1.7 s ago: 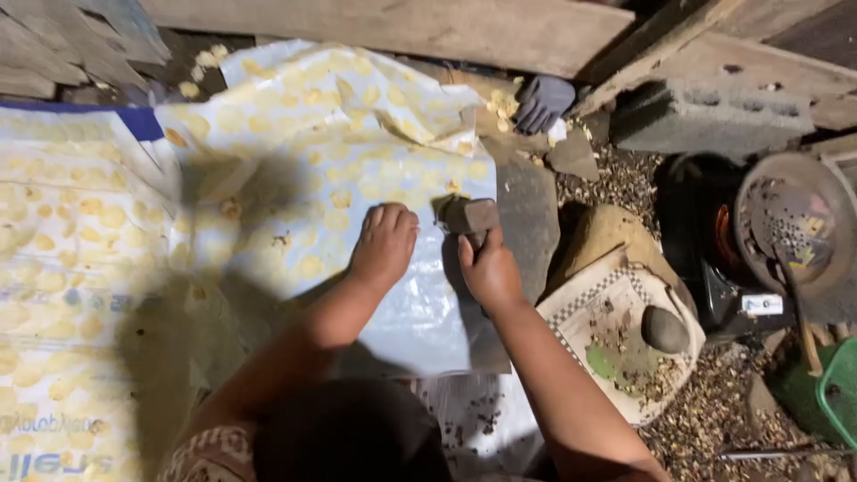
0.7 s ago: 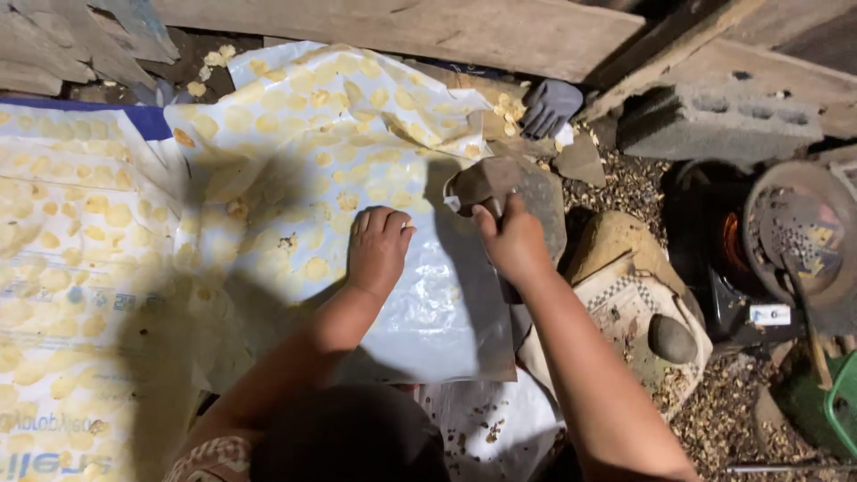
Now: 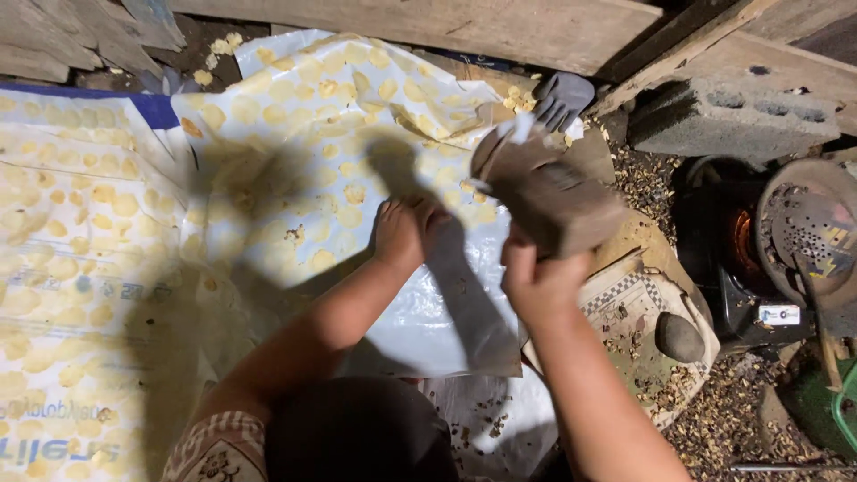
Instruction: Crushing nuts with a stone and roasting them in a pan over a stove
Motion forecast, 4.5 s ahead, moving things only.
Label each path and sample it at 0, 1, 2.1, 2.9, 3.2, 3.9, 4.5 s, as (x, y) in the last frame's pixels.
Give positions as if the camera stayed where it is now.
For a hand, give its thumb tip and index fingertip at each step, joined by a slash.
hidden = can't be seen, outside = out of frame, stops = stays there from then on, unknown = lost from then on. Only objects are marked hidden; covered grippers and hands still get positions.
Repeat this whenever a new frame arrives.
hammer with wooden handle: (546, 214) (467, 223) (465, 190) (516, 202) (424, 222) stops
left hand: (448, 217)/(437, 216) (404, 223)/(399, 216) (383, 226)/(384, 210) (409, 221)/(404, 214) (366, 226)/(352, 204) (367, 226)/(354, 196) (364, 223)/(352, 197)
right hand: (525, 232)/(517, 234) (457, 236)/(481, 237) (448, 208)/(476, 211) (478, 234)/(482, 226) (419, 237)/(443, 232) stops

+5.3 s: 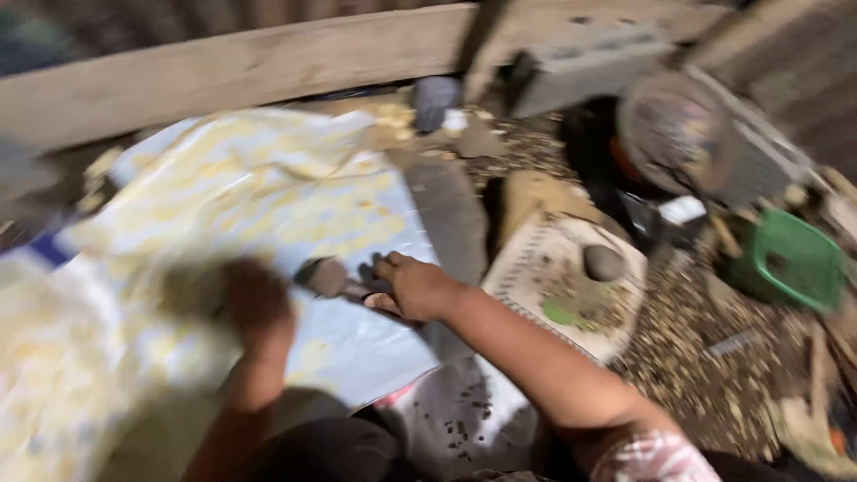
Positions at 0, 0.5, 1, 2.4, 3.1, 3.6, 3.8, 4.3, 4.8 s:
perforated metal skimmer: (680, 154) (701, 153) (741, 125) (695, 141) (664, 152) (693, 133) (698, 142) (685, 144) (725, 149)
left hand: (290, 284)/(261, 267) (277, 361)/(273, 328) (461, 398)/(470, 368) (496, 428)/(479, 378) (485, 429)/(474, 377) (496, 430)/(481, 378) stops
right hand: (373, 299)/(379, 275) (716, 231)/(736, 226) (756, 221)/(773, 195) (718, 218)/(715, 202) (704, 215)/(693, 206) (729, 228)/(730, 206) (721, 226)/(722, 205) (723, 220)/(718, 211) (744, 226)/(746, 212)

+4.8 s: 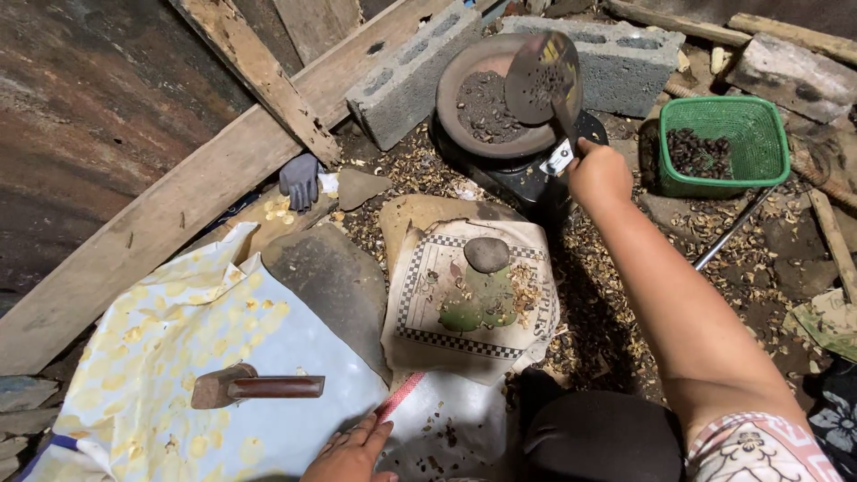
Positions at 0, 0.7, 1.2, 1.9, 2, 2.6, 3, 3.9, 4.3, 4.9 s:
perforated metal skimmer: (550, 91) (541, 82) (537, 82) (559, 86) (535, 108) (541, 85) (507, 115) (547, 88) (544, 95) (544, 95)
left hand: (395, 475)/(385, 423) (394, 475)/(384, 424) (391, 475)/(382, 423) (394, 475)/(383, 424) (393, 476)/(384, 424) (395, 475)/(385, 423) (397, 474)/(387, 423) (368, 459)/(384, 422) (388, 448)/(381, 425) (405, 416)/(409, 371)
right hand: (580, 165)/(582, 147) (577, 163)/(580, 139) (573, 161)/(573, 138) (589, 159)/(589, 141) (565, 169)/(564, 161) (582, 163)/(580, 142) (547, 170)/(540, 164) (579, 156)/(581, 139) (514, 128)/(517, 129) (505, 116)/(507, 117)

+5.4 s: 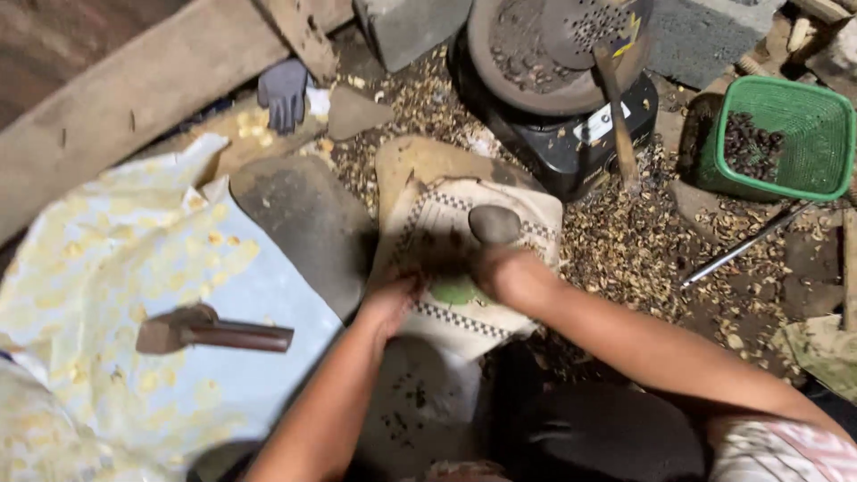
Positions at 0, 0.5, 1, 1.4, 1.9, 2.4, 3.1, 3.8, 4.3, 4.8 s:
perforated metal skimmer: (599, 40) (599, 40) (599, 40) (599, 40) (603, 38) (602, 21) (574, 36) (543, 61) (561, 49) (553, 54)
round gray pounding stone: (494, 225) (504, 239) (471, 252) (479, 266) (508, 258) stops
left hand: (416, 272)/(420, 268) (467, 269)/(467, 262) (459, 267)/(449, 256) (461, 277)/(454, 259) (464, 284)/(454, 269) (457, 280)/(452, 258) (450, 279)/(450, 260) (460, 284)/(452, 264) (442, 263)/(436, 237) (476, 295)/(484, 289)
right hand: (482, 278)/(480, 270) (498, 252)/(505, 225) (473, 269)/(474, 235) (477, 285)/(476, 251) (616, 129)/(667, 97) (609, 161)/(629, 114) (618, 132)/(616, 115) (609, 152)/(612, 139) (617, 153)/(623, 139) (612, 158)/(617, 142)

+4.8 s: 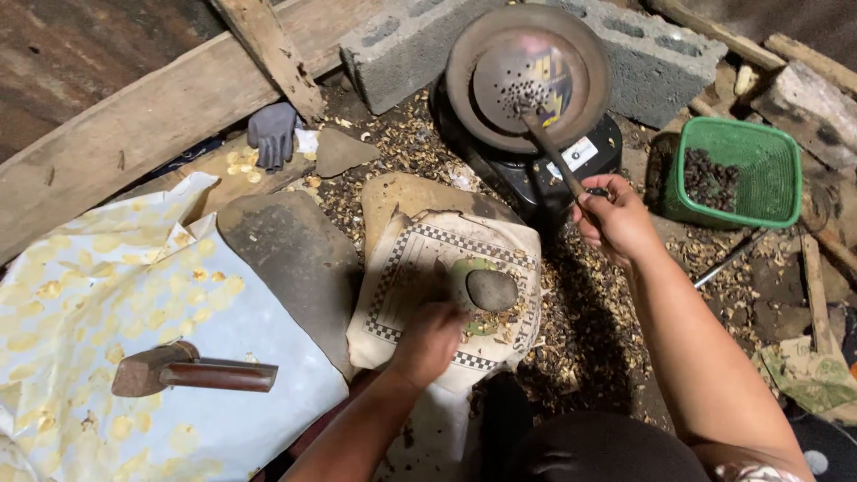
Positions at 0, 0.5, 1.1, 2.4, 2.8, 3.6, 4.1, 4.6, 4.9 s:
perforated metal skimmer: (525, 103) (521, 111) (468, 213) (534, 94) stops
round gray pounding stone: (491, 289) (491, 289) (491, 289) (448, 281) (453, 268) (431, 272) (436, 273) (405, 261) (412, 260)
left hand: (462, 328)/(469, 322) (419, 293)/(416, 282) (451, 296)/(414, 255) (420, 298)/(418, 288) (417, 294)/(417, 291) (409, 295)/(409, 287) (413, 292)/(405, 279) (412, 315)/(401, 304) (409, 309)/(399, 305)
right hand: (585, 195)/(588, 181) (590, 204)/(592, 188) (597, 289)/(580, 266) (444, 292)/(443, 263) (448, 273)/(451, 256) (427, 283)/(428, 258) (431, 284)/(433, 260) (405, 275)/(401, 245) (406, 271)/(407, 245)

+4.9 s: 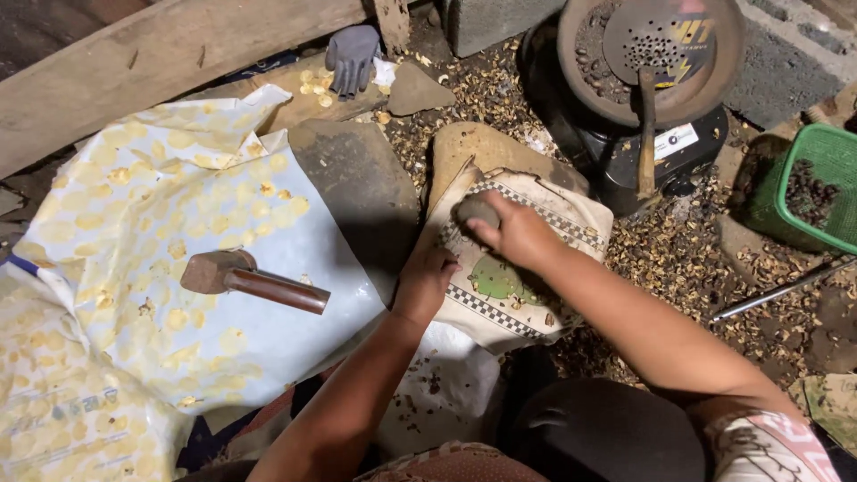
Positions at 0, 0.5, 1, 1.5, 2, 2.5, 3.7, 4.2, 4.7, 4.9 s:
round gray pounding stone: (478, 214) (476, 221) (525, 219) (484, 220) (502, 221) (538, 233) stops
left hand: (464, 263)/(455, 257) (454, 253)/(452, 246) (475, 232)/(486, 217) (475, 242)/(463, 216) (459, 247)/(458, 232) (458, 245)/(459, 235) (464, 319)/(472, 296) (434, 346)/(437, 322) (432, 318)/(437, 301) (440, 319)/(442, 307)
right hand: (471, 224)/(476, 198) (471, 229)/(477, 210) (524, 237)/(529, 203) (487, 236)/(490, 207) (498, 239)/(504, 213) (485, 251)/(487, 248) (504, 237)/(498, 233) (485, 226)/(485, 224) (506, 222)/(508, 216) (471, 215)/(472, 212)

